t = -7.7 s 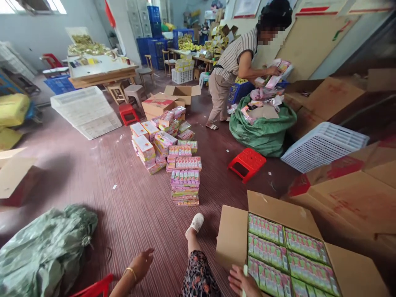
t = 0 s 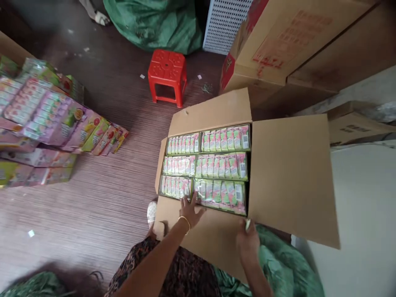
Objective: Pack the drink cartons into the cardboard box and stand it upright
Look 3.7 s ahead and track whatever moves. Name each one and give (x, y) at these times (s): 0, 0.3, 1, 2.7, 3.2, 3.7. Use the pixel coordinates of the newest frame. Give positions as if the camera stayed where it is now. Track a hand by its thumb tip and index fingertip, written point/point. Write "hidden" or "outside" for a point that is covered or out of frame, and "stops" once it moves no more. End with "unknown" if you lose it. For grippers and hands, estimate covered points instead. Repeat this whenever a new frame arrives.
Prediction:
open cardboard box of drink cartons: (207, 172) (204, 171) (197, 169) (204, 175) (188, 183) (171, 194)
small pale green utility knife: hidden (232, 226) (198, 234) (246, 179) (228, 172) (192, 185)
left hand: (200, 206)/(194, 192) (190, 208)/(184, 192) (233, 166)/(214, 157) (180, 212)/(183, 214) (184, 227)/(187, 226) (166, 241)/(173, 236)

